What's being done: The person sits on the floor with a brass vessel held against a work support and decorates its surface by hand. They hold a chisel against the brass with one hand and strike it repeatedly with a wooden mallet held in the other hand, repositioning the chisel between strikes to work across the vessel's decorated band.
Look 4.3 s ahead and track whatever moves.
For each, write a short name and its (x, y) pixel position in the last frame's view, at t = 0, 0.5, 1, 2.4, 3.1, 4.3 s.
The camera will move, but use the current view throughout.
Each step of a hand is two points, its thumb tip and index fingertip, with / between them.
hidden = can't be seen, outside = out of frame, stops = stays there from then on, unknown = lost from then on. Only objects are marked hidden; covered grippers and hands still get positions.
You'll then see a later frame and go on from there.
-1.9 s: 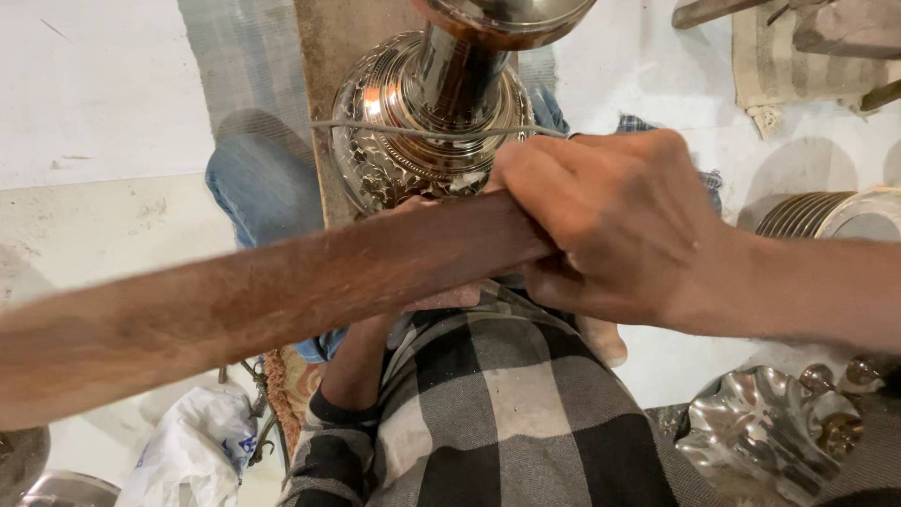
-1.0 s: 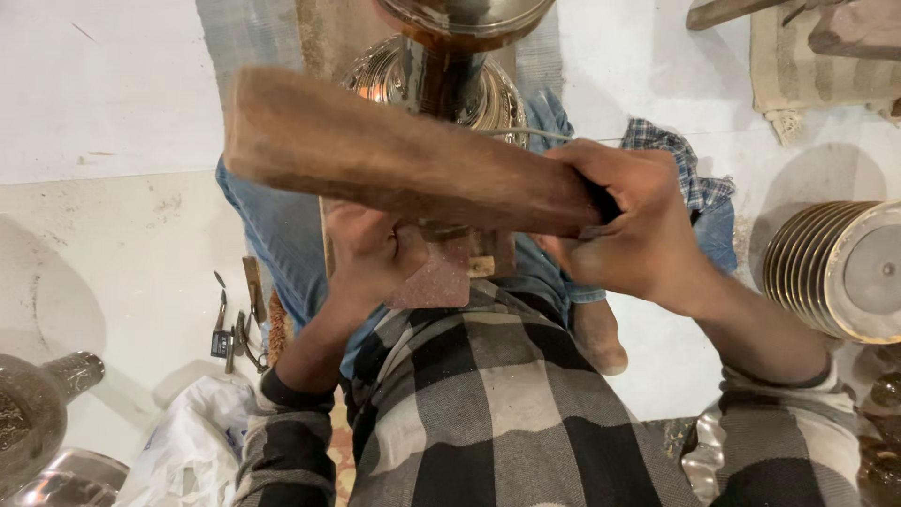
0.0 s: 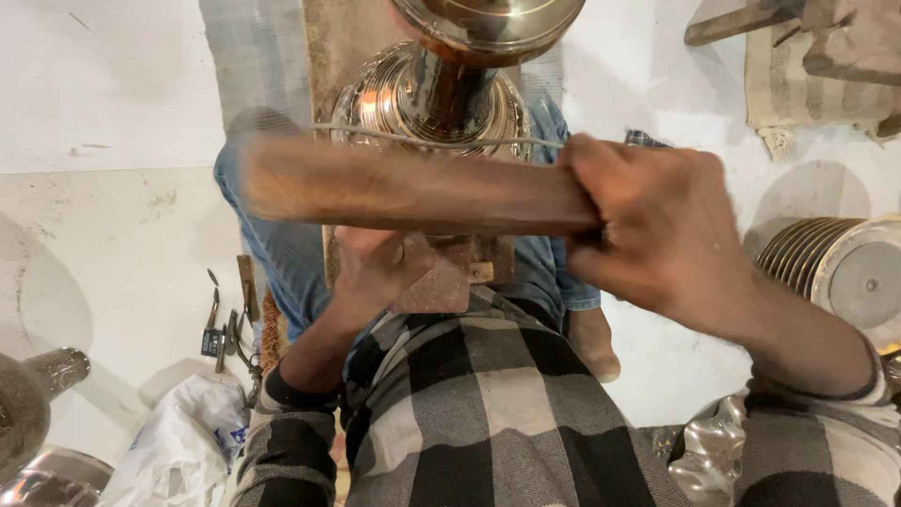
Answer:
wooden mallet: (422, 192) (418, 165) (423, 150) (385, 183) (613, 202) (399, 264)
small metal chisel: hidden hidden hidden hidden (425, 188) (465, 211)
engraved brass vessel: (450, 87) (448, 73) (461, 63) (442, 78) (458, 93) (469, 78)
left hand: (415, 222)/(428, 216) (406, 227)/(431, 195) (407, 229)/(425, 208) (410, 235)/(417, 201) (450, 194)/(442, 167) (499, 256)/(469, 199)
right hand: (572, 218)/(581, 186) (563, 214)/(575, 183) (565, 218)/(568, 186) (554, 226)/(563, 197) (500, 243)/(516, 238) (630, 243)/(637, 205)

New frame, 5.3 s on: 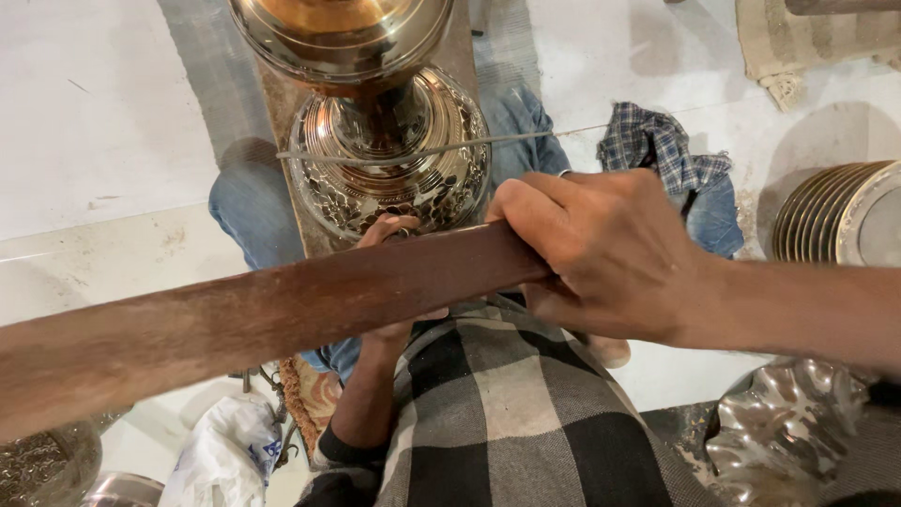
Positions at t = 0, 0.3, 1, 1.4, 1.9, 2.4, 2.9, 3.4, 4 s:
wooden mallet: (282, 313) (361, 256) (353, 252) (285, 271) (299, 303) (571, 195) (558, 267) (617, 290) (632, 292)
small metal chisel: (400, 234) hidden hidden hidden hidden (448, 199) (489, 260) (492, 254) (495, 253)
engraved brass vessel: (377, 110) (378, 108) (379, 113) (381, 113) (383, 117) (377, 124) (388, 135) (392, 126) (393, 124)
left hand: (416, 255)/(401, 230) (400, 274)/(404, 235) (408, 247)/(406, 224) (415, 259)/(399, 237) (439, 267)/(411, 233) (404, 226)/(434, 185) (434, 233)/(487, 238) stops
right hand: (509, 241)/(518, 229) (528, 242)/(553, 214) (518, 241)/(549, 208) (519, 256)/(511, 224) (522, 251)/(531, 238) (511, 274)/(523, 266) (520, 287)/(528, 284) (536, 273)/(550, 283) (535, 276)/(555, 255)

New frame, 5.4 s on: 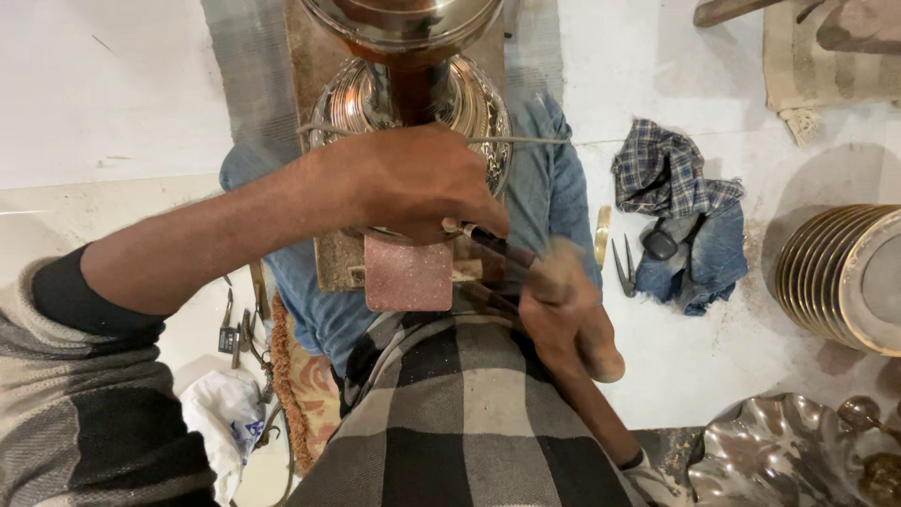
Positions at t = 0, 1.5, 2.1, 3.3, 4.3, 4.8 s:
wooden mallet: (555, 275) (625, 329) (581, 259) (634, 286) (570, 221) (578, 240)
small metal chisel: (496, 245) (516, 256) (515, 238) (534, 204) (492, 191) (504, 214)
engraved brass vessel: (408, 87) (427, 81) (430, 77) (431, 70) (425, 98) (428, 88)
left hand: (455, 221)/(488, 229) (480, 223)/(499, 234) (474, 204)/(519, 219) (496, 199)/(556, 208) (442, 200)/(486, 172) (453, 205)/(501, 197)
right hand: (529, 247)/(537, 253) (556, 216)/(575, 215) (542, 220)/(561, 223) (547, 257)/(573, 242) (527, 280)/(536, 251) (603, 294)/(617, 272)

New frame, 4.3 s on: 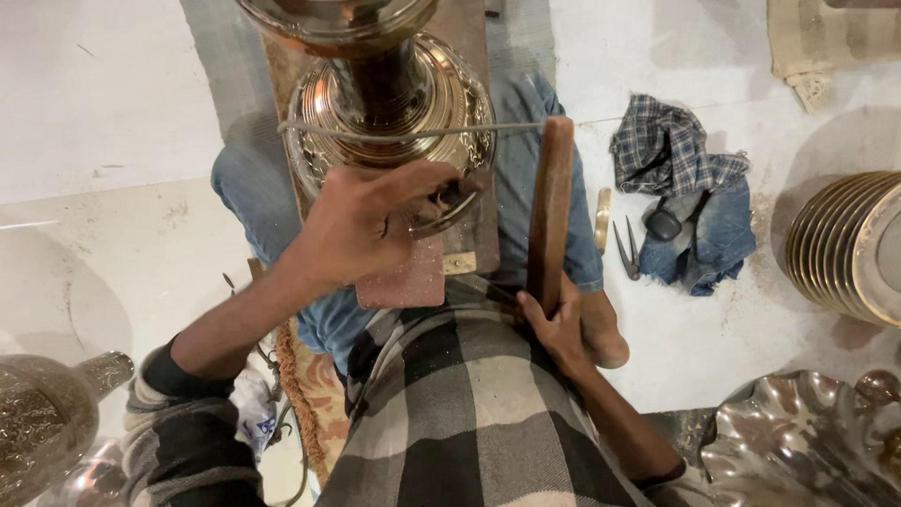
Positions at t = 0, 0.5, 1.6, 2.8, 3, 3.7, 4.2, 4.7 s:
wooden mallet: (550, 214) (559, 234) (579, 171) (539, 174) (551, 157) (511, 152) (561, 132) (621, 123)
small metal chisel: (459, 189) (474, 212) (474, 202) (491, 200) (494, 199) (482, 186) (474, 175) (487, 176)
engraved brass vessel: (377, 92) (382, 81) (389, 77) (387, 64) (382, 64) (373, 66) (385, 68) (387, 68)
left hand: (406, 201)/(450, 169) (420, 205)/(470, 194) (420, 215)/(464, 174) (433, 205)/(473, 183) (433, 199)/(468, 187) (430, 206)/(477, 182) (418, 188)/(469, 155) (417, 185)/(478, 155)
right hand: (508, 278)/(517, 247) (587, 291)/(601, 267) (570, 266)/(590, 245) (586, 247)/(601, 222) (580, 246)/(590, 220) (569, 246)/(580, 224) (542, 241)/(559, 222) (606, 228)/(614, 203)

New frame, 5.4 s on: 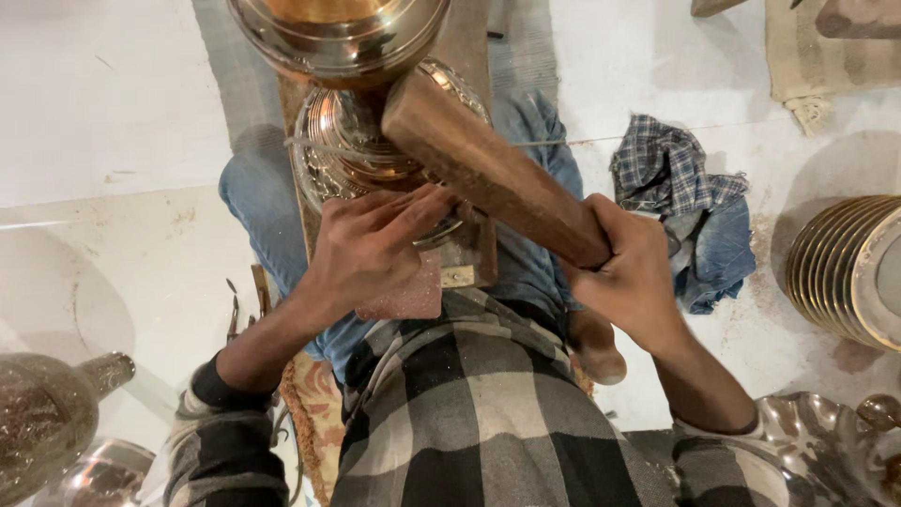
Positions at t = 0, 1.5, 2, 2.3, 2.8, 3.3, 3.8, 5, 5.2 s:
wooden mallet: (493, 172) (611, 117) (497, 190) (664, 174) (611, 186) (711, 169) (567, 184) (578, 176) (576, 173)
small metal chisel: (465, 211) (474, 195) (475, 195) (475, 195) (478, 182) (481, 181) (461, 178) (478, 165) (482, 161)
engraved brass vessel: (366, 101) (378, 90) (375, 88) (378, 83) (379, 86) (377, 86) (372, 76) (375, 64) (374, 61)
left hand: (400, 221)/(444, 188) (405, 231)/(434, 195) (412, 224)/(445, 185) (412, 220)/(459, 172) (409, 206)/(459, 162) (400, 207)/(466, 159) (401, 204)/(446, 159) (418, 185)/(480, 138) (422, 179)/(484, 130)
right hand: (563, 264)/(578, 240) (573, 249)/(597, 222) (585, 254)/(603, 227) (599, 252)/(610, 232) (561, 251)/(575, 231) (600, 238)/(613, 234) (619, 235)/(621, 214) (604, 216)/(602, 190) (599, 213)/(603, 199)

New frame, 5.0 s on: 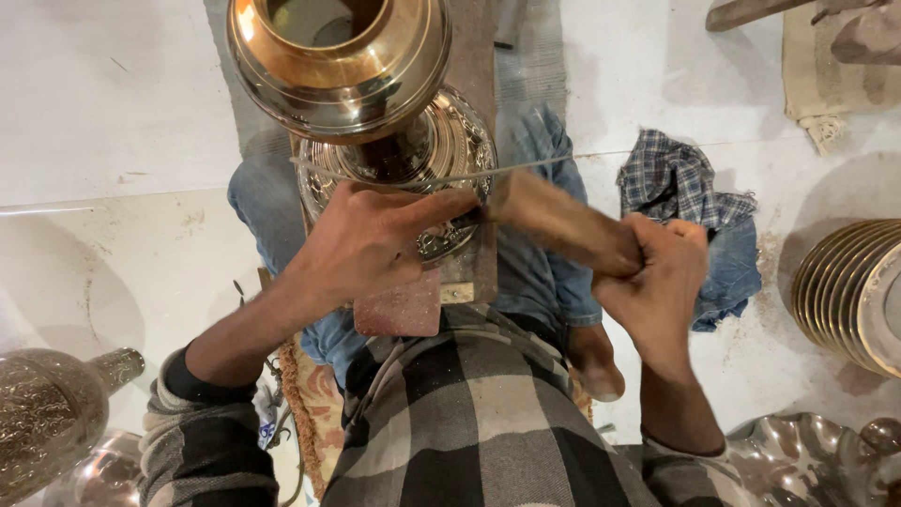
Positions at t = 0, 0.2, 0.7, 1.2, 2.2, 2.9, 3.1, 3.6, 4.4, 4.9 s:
wooden mallet: (567, 225) (567, 221) (666, 222) (575, 220) (544, 222) (702, 201) (737, 211) (543, 202) (570, 202) (636, 194)
small metal chisel: (469, 217) (472, 215) (484, 214) (484, 215) (477, 206) (486, 202) (484, 204) (482, 195) (489, 191) (494, 190)
left hand: (412, 233)/(471, 192) (415, 228)/(474, 188) (408, 221)/(471, 191) (408, 224)/(472, 192) (405, 215)/(472, 183) (422, 220)/(476, 179) (421, 229)/(470, 185) (420, 207)/(472, 176) (424, 211)/(477, 168) (424, 204)/(481, 166)
right hand: (592, 266)/(590, 242) (588, 260)/(592, 248) (580, 259)/(590, 259) (588, 273)/(602, 267) (555, 270)/(566, 253) (584, 242)/(599, 238) (598, 247)/(614, 245) (556, 244)/(566, 235) (584, 226)/(597, 224) (582, 227)/(590, 219)

